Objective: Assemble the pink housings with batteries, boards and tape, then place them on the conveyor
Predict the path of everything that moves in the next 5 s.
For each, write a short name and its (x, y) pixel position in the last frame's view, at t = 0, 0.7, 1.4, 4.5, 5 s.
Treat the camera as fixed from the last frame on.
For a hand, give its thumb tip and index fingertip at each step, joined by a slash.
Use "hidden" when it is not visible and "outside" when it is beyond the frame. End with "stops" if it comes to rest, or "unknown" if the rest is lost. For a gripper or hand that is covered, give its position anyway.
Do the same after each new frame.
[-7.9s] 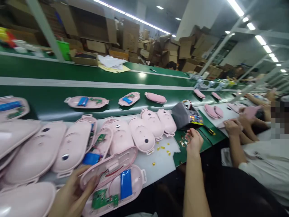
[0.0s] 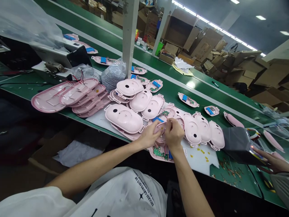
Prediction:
pink housing cover with wires: (162, 128) (167, 127) (160, 144) (224, 99) (224, 99)
pink housing with battery and board: (163, 152) (163, 152) (172, 141) (222, 101) (222, 101)
right hand: (167, 121)/(165, 120) (160, 133)/(161, 136) (158, 161)/(166, 132) (197, 136)/(199, 130) (201, 139)/(197, 137)

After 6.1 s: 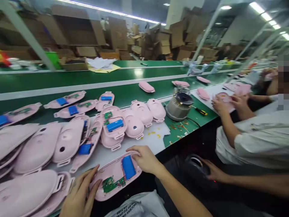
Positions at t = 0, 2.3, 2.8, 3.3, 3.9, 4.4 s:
pink housing with battery and board: (117, 175) (122, 168) stops

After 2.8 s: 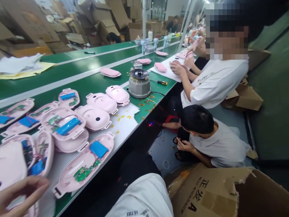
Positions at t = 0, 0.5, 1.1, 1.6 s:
pink housing cover with wires: hidden hidden (78, 157) (85, 155)

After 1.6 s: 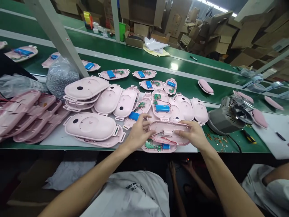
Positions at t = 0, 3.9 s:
pink housing with battery and board: (161, 104) (150, 79)
right hand: (176, 131)/(175, 129) (160, 80)/(156, 76)

